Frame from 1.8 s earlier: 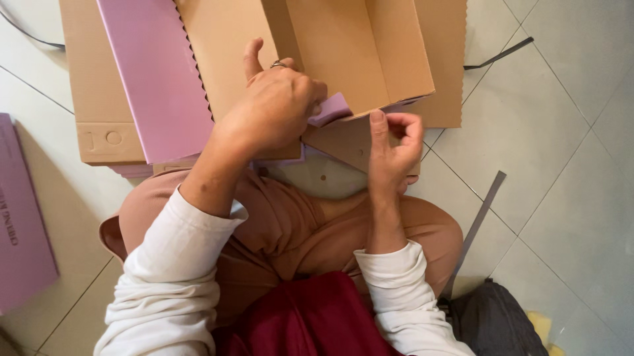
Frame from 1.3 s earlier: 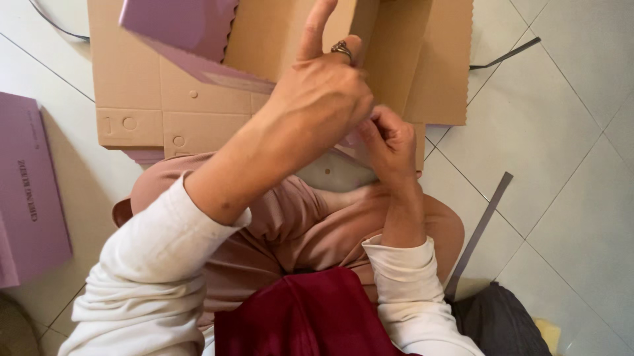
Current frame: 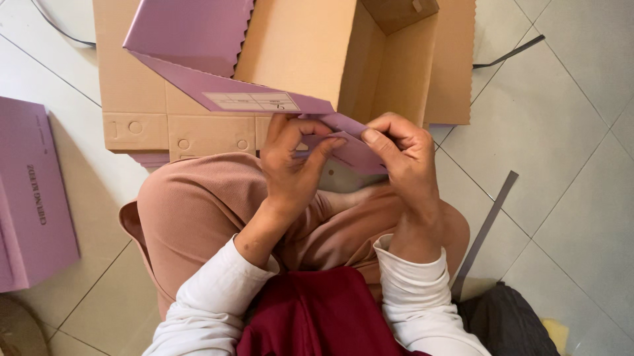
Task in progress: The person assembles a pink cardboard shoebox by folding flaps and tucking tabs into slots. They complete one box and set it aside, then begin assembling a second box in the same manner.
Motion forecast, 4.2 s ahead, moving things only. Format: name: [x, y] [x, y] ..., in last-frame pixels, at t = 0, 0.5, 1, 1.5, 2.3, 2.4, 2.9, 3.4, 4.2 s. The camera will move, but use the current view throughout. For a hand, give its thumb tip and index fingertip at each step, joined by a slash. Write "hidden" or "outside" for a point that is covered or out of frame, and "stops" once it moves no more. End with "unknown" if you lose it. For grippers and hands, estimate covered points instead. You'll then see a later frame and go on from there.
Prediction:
pink cardboard shoebox: [322, 61] [331, 71] [348, 79] [353, 72] [382, 75] [386, 76] [395, 81] [417, 96] [428, 109]
left hand: [339, 135]/[325, 129] [330, 143]/[316, 137] [335, 146]/[324, 142] [328, 137]/[313, 138] [352, 149]/[351, 152] [355, 151]/[354, 151] [359, 155]/[362, 151] [357, 156]/[359, 155] [361, 160]/[363, 164]
right hand: [368, 133]/[365, 138] [350, 157]/[355, 133] [362, 147]/[358, 145] [346, 138]/[342, 137] [373, 133]/[369, 138] [376, 132]/[373, 137] [381, 133]/[378, 141] [381, 139]/[375, 144] [385, 147]/[377, 148]

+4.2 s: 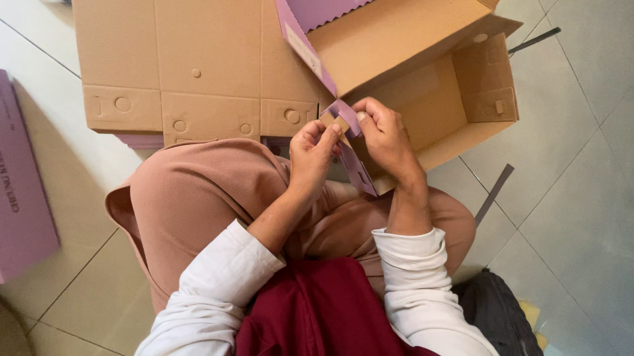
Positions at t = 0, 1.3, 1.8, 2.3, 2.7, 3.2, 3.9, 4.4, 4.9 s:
pink cardboard shoebox: [408, 71] [422, 108] [426, 109] [423, 112] [421, 113] [420, 113] [417, 111] [399, 87] [344, 68]
left hand: [336, 127]/[337, 132] [340, 132]/[341, 134] [344, 134]/[346, 134] [340, 134]/[341, 135] [339, 134]/[339, 135] [335, 136]/[334, 138] [335, 131]/[327, 140] [333, 137]/[322, 148] [329, 158]/[311, 164]
right hand: [362, 113]/[353, 115] [352, 132]/[351, 131] [359, 134]/[352, 133] [359, 130]/[352, 128] [359, 131]/[351, 130] [355, 134]/[348, 134] [335, 158]/[346, 133] [347, 167]/[349, 132] [354, 164]/[333, 135]

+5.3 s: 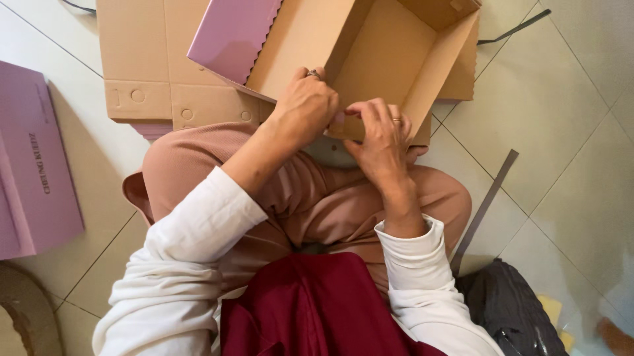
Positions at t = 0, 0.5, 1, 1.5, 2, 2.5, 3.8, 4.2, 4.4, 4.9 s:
pink cardboard shoebox: [337, 51] [348, 49] [343, 43] [338, 47] [333, 53] [329, 54] [323, 54] [326, 52] [330, 53] [333, 51]
left hand: [329, 113]/[325, 112] [346, 97]/[346, 96] [356, 91]/[352, 91] [358, 110]/[352, 104] [349, 100]/[349, 101] [352, 105]/[346, 103] [341, 101]/[350, 97] [345, 112]/[355, 102] [344, 126]/[356, 111] [351, 112]/[346, 110]
right hand: [347, 140]/[351, 111] [352, 134]/[365, 141] [372, 123]/[369, 130] [355, 123]/[354, 130] [348, 122]/[348, 125] [345, 121]/[345, 123] [342, 113]/[346, 123] [344, 115]/[346, 122] [349, 116]/[350, 121] [380, 115]/[378, 114]

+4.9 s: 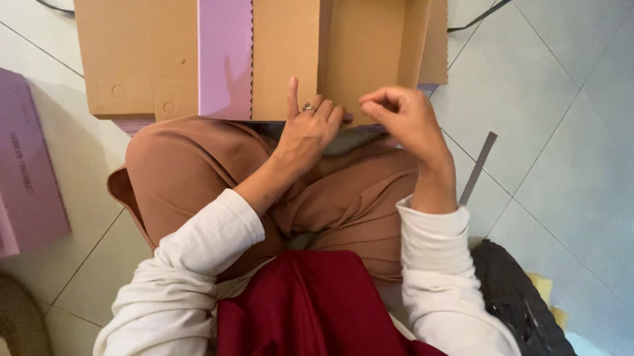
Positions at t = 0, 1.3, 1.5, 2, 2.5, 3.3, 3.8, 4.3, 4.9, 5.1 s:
pink cardboard shoebox: [319, 57] [332, 57] [334, 54] [337, 46] [334, 36] [303, 29] outside [213, 20] [225, 33] [230, 35]
left hand: [340, 115]/[335, 114] [327, 127]/[331, 124] [332, 128]/[334, 130] [327, 131]/[327, 132] [318, 127]/[320, 129] [220, 66]/[234, 67] [333, 84]/[307, 64] [301, 85]/[300, 75] [314, 109]/[318, 99] [319, 117]/[325, 111]
right hand: [368, 116]/[366, 115] [339, 122]/[342, 120] [337, 123]/[340, 121] [335, 130]/[334, 132] [336, 140]/[337, 129] [400, 54]/[428, 30] [309, 135]/[303, 113] [313, 90]/[322, 93] [329, 85]/[327, 95] [341, 78]/[338, 90]

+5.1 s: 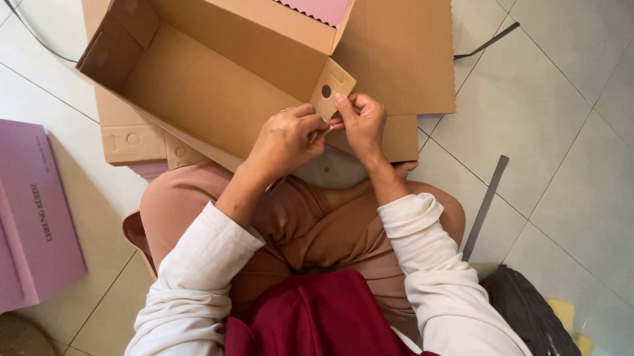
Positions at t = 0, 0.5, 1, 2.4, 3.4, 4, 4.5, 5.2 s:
pink cardboard shoebox: [228, 59] [233, 63] [233, 66] [245, 66] [264, 66] [286, 92] [302, 111] [294, 101]
left hand: [318, 135]/[323, 128] [332, 153]/[335, 147] [337, 157]/[336, 155] [299, 131]/[318, 97] [283, 122]/[291, 107] [292, 153]/[303, 140] [305, 187]/[308, 174] [316, 208]/[323, 196]
right hand: [339, 94]/[337, 106] [348, 94]/[346, 109] [346, 94]/[352, 112] [335, 115]/[340, 72] [293, 143]/[318, 77] [302, 196]/[325, 119] [328, 176]/[384, 147] [327, 139]/[374, 126]

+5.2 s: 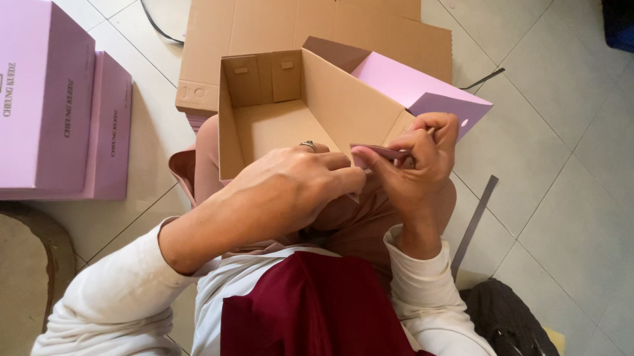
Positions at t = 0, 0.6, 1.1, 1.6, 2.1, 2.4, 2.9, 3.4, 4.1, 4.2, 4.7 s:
pink cardboard shoebox: [332, 114] [323, 97] [325, 67] [329, 35] [316, 68] [320, 74] [310, 72] [309, 75] [313, 85] [312, 84] [315, 89]
left hand: [337, 195]/[344, 185] [324, 156]/[333, 138] [342, 129]/[344, 118] [336, 107]/[335, 84] [334, 131]/[340, 118] [336, 130]/[335, 121] [333, 123]/[331, 119] [332, 124]/[323, 123] [328, 120]/[321, 121] [328, 120]/[321, 121] [330, 121]/[319, 126]
right hand: [349, 152]/[388, 144] [353, 150]/[351, 115] [341, 134]/[355, 106] [341, 115]/[346, 106] [334, 133]/[342, 119] [341, 132]/[343, 128] [335, 136]/[338, 129] [326, 143]/[323, 146] [325, 139]/[320, 144] [327, 141]/[322, 144] [331, 151]/[331, 150]

